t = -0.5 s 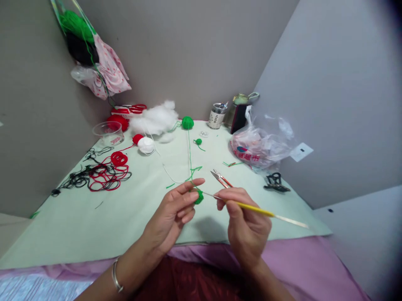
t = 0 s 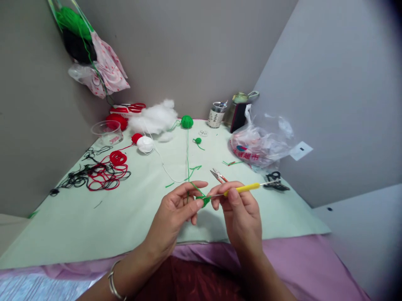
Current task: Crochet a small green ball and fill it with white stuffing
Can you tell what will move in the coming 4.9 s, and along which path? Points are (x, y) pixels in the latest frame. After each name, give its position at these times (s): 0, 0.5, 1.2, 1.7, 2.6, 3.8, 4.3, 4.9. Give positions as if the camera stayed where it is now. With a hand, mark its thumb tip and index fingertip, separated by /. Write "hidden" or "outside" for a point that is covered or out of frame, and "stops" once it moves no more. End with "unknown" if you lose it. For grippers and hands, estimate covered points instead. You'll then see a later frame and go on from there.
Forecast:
yellow-handled crochet hook: (240, 190) (252, 210) (244, 209) (240, 200) (245, 198) (247, 198) (224, 241) (222, 236)
green crochet work-in-progress: (203, 201) (197, 200) (201, 200) (201, 202) (195, 194) (198, 201) stops
left hand: (207, 197)/(207, 183) (202, 200)/(206, 192) (211, 201)/(204, 175) (212, 205)/(209, 182) (200, 190)/(199, 176) (203, 200)/(204, 183) (205, 201)/(200, 178) (205, 198)/(203, 181)
right hand: (231, 188)/(218, 193) (221, 204)/(209, 202) (215, 200)/(206, 199) (219, 193)/(210, 194) (223, 194)/(215, 194) (225, 196)/(215, 197) (205, 210)/(196, 204) (206, 206)/(199, 199)

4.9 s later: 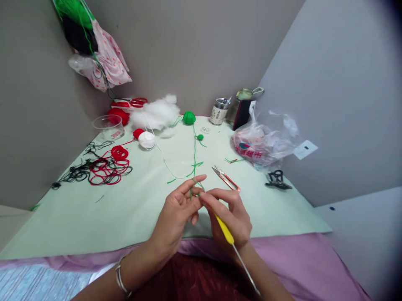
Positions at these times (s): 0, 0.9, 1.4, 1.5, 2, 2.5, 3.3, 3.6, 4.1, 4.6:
yellow-handled crochet hook: (227, 233) (243, 196) (242, 196) (241, 190) (253, 199) (224, 245) (249, 196) (241, 192) (241, 226) (243, 203)
right hand: (210, 203)/(204, 195) (222, 192)/(214, 192) (220, 191)/(213, 192) (225, 188)/(218, 191) (229, 195)/(217, 197) (209, 209)/(199, 204) (226, 192)/(217, 193) (221, 188)/(213, 191) (211, 208)/(201, 203) (214, 194)/(206, 194)

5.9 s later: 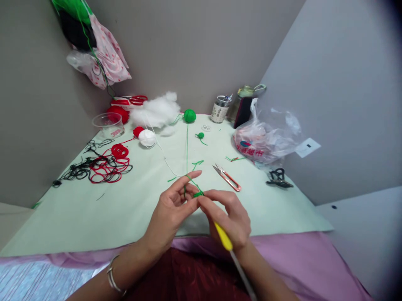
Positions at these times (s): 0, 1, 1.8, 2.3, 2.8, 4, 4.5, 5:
yellow-handled crochet hook: (224, 237) (239, 196) (226, 235) (229, 225) (240, 193) (232, 185) (238, 185) (251, 195)
green crochet work-in-progress: (199, 195) (204, 197) (201, 195) (197, 195) (203, 199) (202, 203) (207, 201) (199, 198)
left hand: (204, 195)/(201, 173) (207, 194)/(206, 177) (205, 196)/(203, 177) (206, 193)/(203, 175) (206, 195)/(207, 179) (199, 192)/(207, 180) (208, 199)/(208, 179) (205, 197)/(202, 178)
right hand: (207, 207)/(197, 201) (217, 191)/(209, 191) (207, 206)/(198, 198) (206, 202)/(197, 196) (219, 189)/(209, 190) (224, 184)/(215, 193) (227, 183)/(219, 190) (227, 192)/(215, 195)

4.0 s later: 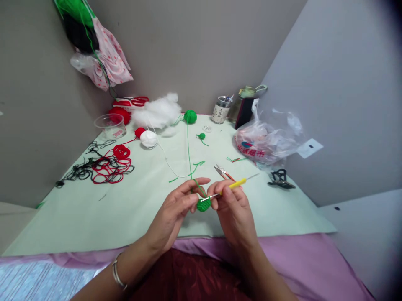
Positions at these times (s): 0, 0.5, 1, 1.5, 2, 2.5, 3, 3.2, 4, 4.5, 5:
yellow-handled crochet hook: (233, 186) (239, 185) (252, 196) (256, 209) (254, 202) (226, 231) (242, 192) (241, 188) (244, 200) (249, 194) (241, 188)
green crochet work-in-progress: (203, 204) (208, 202) (200, 198) (200, 196) (198, 197) (201, 195) (207, 201) (203, 201) (203, 200) (199, 194) (202, 199)
left hand: (200, 193)/(209, 181) (209, 200)/(209, 180) (206, 198)/(204, 179) (204, 192)/(206, 175) (204, 196)/(202, 178) (208, 195)/(207, 177) (208, 198)/(210, 183) (205, 198)/(206, 182) (207, 198)/(206, 179) (203, 192)/(205, 176) (204, 197)/(204, 182)
right hand: (225, 185)/(217, 193) (228, 184)/(220, 191) (228, 193)/(216, 196) (227, 197)/(217, 196) (228, 195)/(220, 197) (208, 203)/(202, 196) (222, 189)/(214, 190) (229, 186)/(217, 192) (220, 193)/(212, 194) (231, 189)/(222, 190) (229, 185)/(217, 190)

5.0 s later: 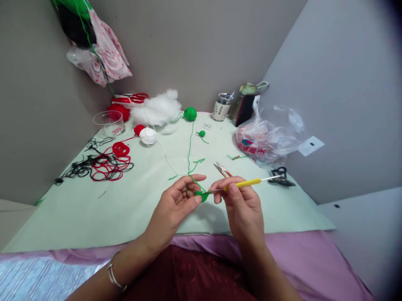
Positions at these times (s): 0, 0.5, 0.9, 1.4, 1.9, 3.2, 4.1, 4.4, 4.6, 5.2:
yellow-handled crochet hook: (241, 185) (248, 192) (236, 230) (226, 228) (243, 190) (225, 231) (247, 195) (251, 202) (248, 212) (256, 207)
right hand: (229, 182)/(217, 187) (225, 190)/(214, 192) (212, 203)/(202, 197) (207, 201)/(198, 196) (222, 186)/(212, 188) (208, 202)/(198, 196) (222, 193)/(211, 194) (220, 198)/(212, 198) (216, 203)/(206, 202) (226, 197)/(215, 196)

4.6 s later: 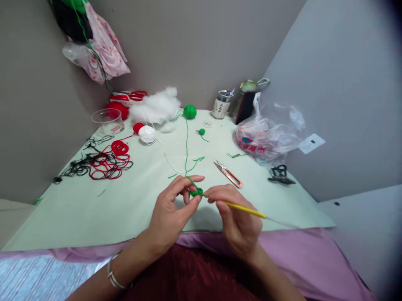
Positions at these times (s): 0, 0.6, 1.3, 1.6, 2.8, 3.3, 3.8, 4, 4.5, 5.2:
yellow-handled crochet hook: (249, 211) (257, 206) (242, 209) (241, 196) (246, 197) (242, 191) (249, 200) (221, 235) (232, 223) (240, 186)
green crochet work-in-progress: (197, 193) (196, 193) (198, 196) (205, 201) (201, 195) (201, 197) (197, 194) (199, 195) (197, 193) (202, 198)
left hand: (202, 194)/(205, 179) (201, 190)/(204, 177) (202, 190)/(205, 179) (207, 199)/(210, 181) (208, 195)/(208, 178) (204, 192)/(207, 176) (203, 194)/(203, 180) (205, 194)/(201, 172) (207, 193)/(205, 176) (204, 195)/(207, 184)
right hand: (217, 202)/(207, 201) (227, 196)/(216, 195) (216, 196)/(208, 192) (217, 190)/(209, 190) (217, 192)/(208, 190) (222, 187)/(213, 187) (220, 194)/(209, 193) (208, 205)/(197, 198) (208, 201)/(198, 194) (226, 186)/(215, 189)

